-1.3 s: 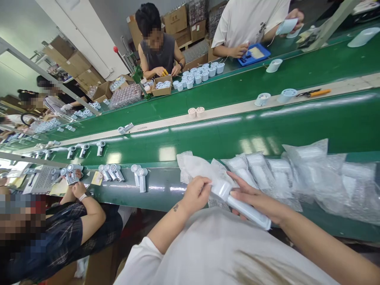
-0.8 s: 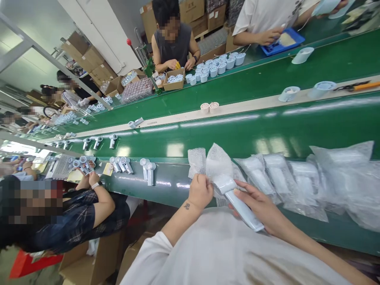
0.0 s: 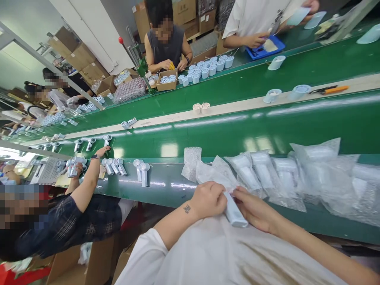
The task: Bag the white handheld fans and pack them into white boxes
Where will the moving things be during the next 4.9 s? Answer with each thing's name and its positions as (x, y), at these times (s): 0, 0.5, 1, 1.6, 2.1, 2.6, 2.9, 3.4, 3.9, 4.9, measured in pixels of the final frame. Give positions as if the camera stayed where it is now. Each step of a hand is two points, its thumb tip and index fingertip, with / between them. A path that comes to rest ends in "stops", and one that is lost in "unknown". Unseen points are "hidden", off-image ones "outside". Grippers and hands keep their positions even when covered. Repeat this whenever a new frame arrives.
white handheld fan: (232, 206) (238, 189) (243, 177) (235, 168) stops
bubble wrap bag: (215, 180) (220, 184) (242, 178) (235, 168) stops
white handheld fan: (144, 173) (144, 173) (146, 172) (190, 160) (233, 167) (233, 168) (220, 184) (226, 198) (238, 206) (230, 199)
bubble wrap bag: (191, 163) (191, 163) (191, 163) (191, 163) (199, 167) (186, 171) (192, 167) (200, 174) (205, 176) (235, 190)
left hand: (220, 196)/(225, 194) (239, 212)/(253, 219) (159, 168)/(146, 165) (193, 176)/(191, 175) (205, 145)/(204, 152) (202, 168)/(203, 167) (205, 182)/(205, 172) (200, 185)/(202, 184) (215, 195)/(219, 194) (219, 194)/(214, 189)
right hand: (226, 193)/(232, 193) (246, 183)/(240, 189) (244, 182)/(247, 171) (215, 163)/(211, 167) (236, 167)/(231, 164) (231, 166)/(227, 163) (219, 180)/(208, 173) (221, 188)/(215, 182) (227, 192)/(228, 185) (253, 206)/(257, 210)

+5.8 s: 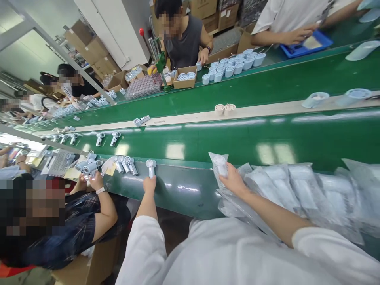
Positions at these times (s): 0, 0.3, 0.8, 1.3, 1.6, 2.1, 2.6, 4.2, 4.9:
white handheld fan: (178, 169) (187, 168) outside (287, 255) (281, 251) (280, 242) (266, 231) hidden hidden
bubble wrap bag: hidden hidden hidden (246, 210) (236, 195) (236, 192) (247, 206) hidden hidden
white handheld fan: (131, 165) (131, 165) (131, 165) (131, 165) (131, 165) (131, 165) (131, 165) hidden (238, 173)
right hand: (219, 175)/(222, 163) (223, 169)/(222, 170) outside/(374, 247) (286, 242)/(281, 235) (278, 235)/(281, 228) (275, 224)/(281, 224) (275, 223)/(284, 232) unknown

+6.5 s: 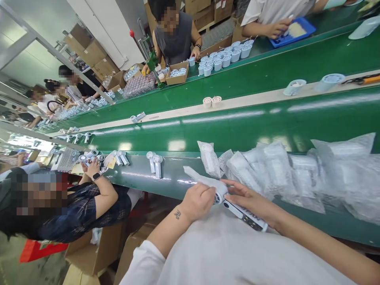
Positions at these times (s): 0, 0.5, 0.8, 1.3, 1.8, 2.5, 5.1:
white handheld fan: (236, 207) (235, 208) (235, 203) (227, 198) (238, 201) (261, 206) hidden
bubble wrap bag: (203, 179) (206, 181) (202, 177) (207, 178) (207, 182) (248, 204) outside
left hand: (209, 197)/(214, 192) (216, 203)/(221, 203) (216, 199)/(221, 194) (207, 200)/(209, 193) (218, 205)/(217, 205) (230, 197)/(232, 199) outside
right hand: (224, 195)/(220, 183) (224, 194)/(230, 193) (226, 190)/(229, 188) (224, 189)/(229, 190) unknown

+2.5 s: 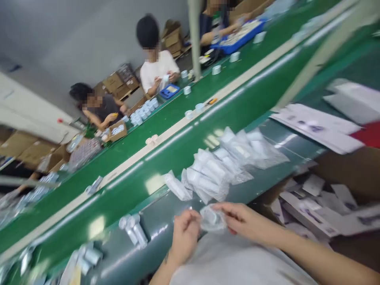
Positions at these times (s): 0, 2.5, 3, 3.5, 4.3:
white handheld fan: (212, 219) (346, 185) (272, 143) (321, 97) (281, 100)
bubble wrap bag: (212, 219) (343, 186) (273, 144) (321, 97) (281, 100)
white product box: hidden hidden (379, 94) (371, 68) (311, 103)
left hand: (199, 223)/(201, 223) (333, 192)/(304, 188) (265, 151)/(242, 153) (298, 95)/(279, 95) (265, 99)/(253, 99)

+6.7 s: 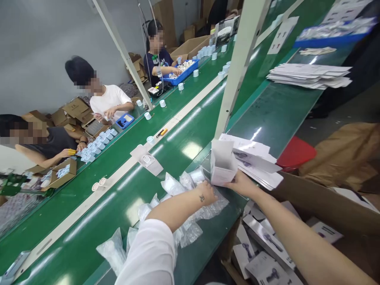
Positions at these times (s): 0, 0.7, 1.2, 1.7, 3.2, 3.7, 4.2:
white product box: (223, 164) (233, 164) (228, 187) (232, 194) (165, 147) stops
white product box: hidden hidden hidden hidden (233, 162) (225, 176) (212, 182)
bagged white fan: (209, 194) (217, 188) (221, 169) (231, 179) hidden hidden hidden
bagged white fan: hidden hidden hidden hidden (193, 206) (204, 199) (194, 186)
left hand: (214, 198)/(216, 201) (210, 196)/(224, 193) (211, 172)/(207, 158) (224, 187)/(225, 166) (187, 189)/(190, 188) (201, 199)/(209, 194) (192, 187)/(184, 181)
right hand: (222, 182)/(222, 169) (231, 164)/(229, 153) (224, 165)/(220, 159) (227, 178)/(219, 169) (240, 163)/(237, 163) (226, 191)/(224, 182) (215, 203)/(210, 177)

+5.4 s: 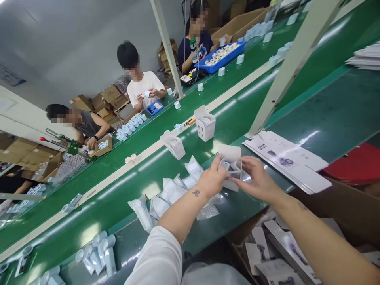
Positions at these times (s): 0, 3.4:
white product box: (230, 169) (256, 108)
left hand: (223, 176)/(224, 171) (303, 219)/(306, 223)
right hand: (231, 178)/(240, 158) outside/(367, 257)

